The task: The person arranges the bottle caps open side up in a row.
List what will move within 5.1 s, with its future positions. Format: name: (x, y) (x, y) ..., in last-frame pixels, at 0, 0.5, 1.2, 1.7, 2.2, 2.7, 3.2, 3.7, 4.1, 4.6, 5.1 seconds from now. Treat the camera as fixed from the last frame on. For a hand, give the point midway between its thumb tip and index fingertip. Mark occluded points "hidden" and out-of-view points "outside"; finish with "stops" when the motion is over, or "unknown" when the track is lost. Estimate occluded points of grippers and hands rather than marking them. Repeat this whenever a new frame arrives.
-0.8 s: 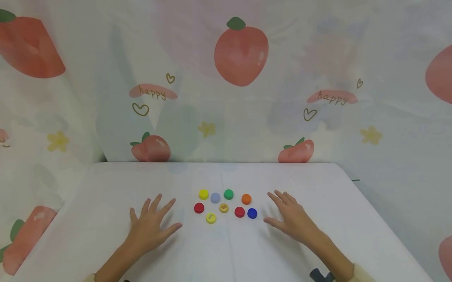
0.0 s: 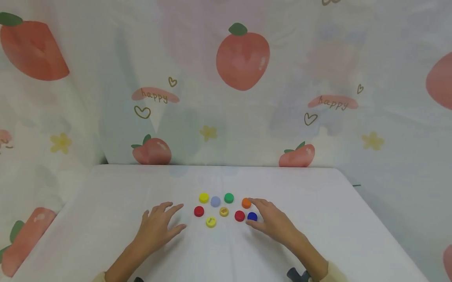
left hand: (192, 215) (198, 214) (206, 214) (208, 215) (209, 219) (214, 221) (219, 223) (219, 224) (221, 223) stops
right hand: (255, 211) (246, 212) (234, 214) (228, 214) (225, 217) (222, 220) (222, 222) stops

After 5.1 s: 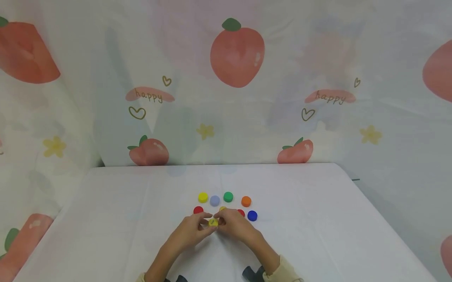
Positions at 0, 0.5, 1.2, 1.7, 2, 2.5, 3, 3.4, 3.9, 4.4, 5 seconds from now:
yellow bottle cap with printed top: (213, 222) (215, 225) (214, 226) (209, 221) (206, 218) (203, 219) (194, 229) (188, 240) (183, 248) (179, 253) (176, 257)
left hand: (223, 222) (226, 224) (223, 219) (219, 218) (216, 216) (211, 217) (203, 228) (197, 240) (192, 247) (187, 254) (184, 258)
right hand: (223, 223) (223, 226) (224, 224) (220, 225) (217, 224) (213, 220) (205, 232) (200, 241) (196, 248) (192, 253) (189, 256)

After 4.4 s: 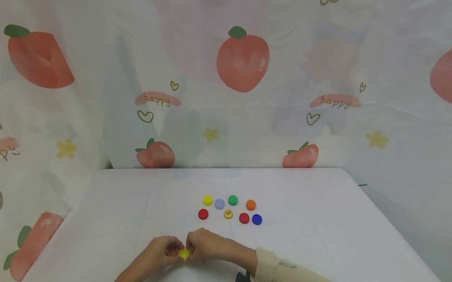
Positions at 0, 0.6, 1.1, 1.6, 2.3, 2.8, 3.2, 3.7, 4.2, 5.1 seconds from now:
left hand: (192, 255) (188, 259) (189, 258) (190, 252) (203, 221) (205, 214) (204, 215) (208, 217) stops
right hand: (197, 254) (194, 257) (196, 257) (208, 248) (219, 221) (215, 212) (212, 213) (213, 215) (212, 217) (210, 218)

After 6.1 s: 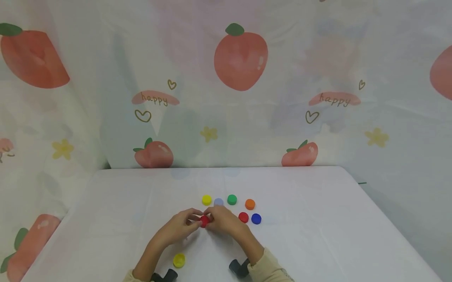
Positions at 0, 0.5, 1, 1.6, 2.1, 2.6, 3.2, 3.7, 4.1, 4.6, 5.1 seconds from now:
red bottle cap: (204, 221) (205, 220) (201, 215) (200, 208) (200, 208) (201, 219) (198, 235) (196, 249) (195, 254) stops
left hand: (212, 219) (211, 219) (210, 216) (208, 207) (208, 209) (209, 217) (206, 236) (204, 250) (203, 256) (200, 253) (197, 224)
right hand: (213, 222) (212, 224) (209, 219) (210, 210) (208, 209) (209, 221) (206, 238) (206, 250) (205, 256) (207, 252) (217, 219)

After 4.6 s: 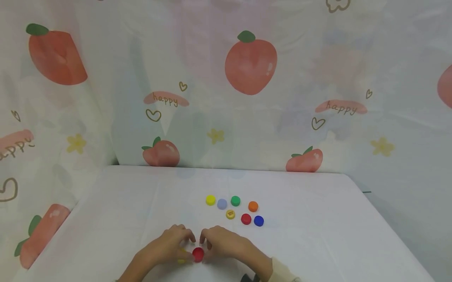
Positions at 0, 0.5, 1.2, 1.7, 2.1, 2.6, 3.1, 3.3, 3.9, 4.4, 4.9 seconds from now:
plain yellow bottle cap: (210, 200) (210, 200) (210, 200) (210, 200) (211, 199) (210, 197) (210, 195) (210, 199) (213, 205) (215, 209) (217, 208)
left hand: (204, 251) (202, 223) (209, 199) (217, 199) (216, 199) (217, 199) (217, 197) (217, 198) (218, 205) (221, 207) (223, 208)
right hand: (210, 250) (221, 219) (222, 197) (222, 199) (221, 200) (219, 198) (219, 197) (219, 200) (222, 208) (225, 209) (226, 210)

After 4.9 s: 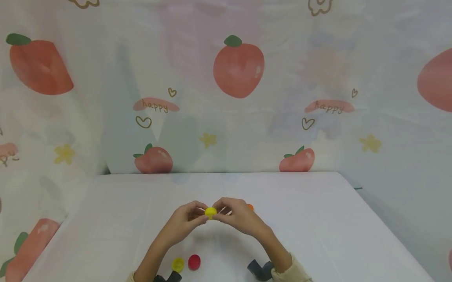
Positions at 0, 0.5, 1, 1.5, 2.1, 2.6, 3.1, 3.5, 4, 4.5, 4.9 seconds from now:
plain yellow bottle cap: (210, 212) (212, 218) (212, 226) (210, 243) (208, 255) stops
left hand: (217, 212) (217, 218) (219, 226) (216, 236) (214, 246) (215, 246) (213, 219) (215, 205) (221, 204) stops
right hand: (220, 214) (220, 219) (220, 226) (218, 244) (217, 254) (216, 254) (225, 227) (230, 206) (226, 207) stops

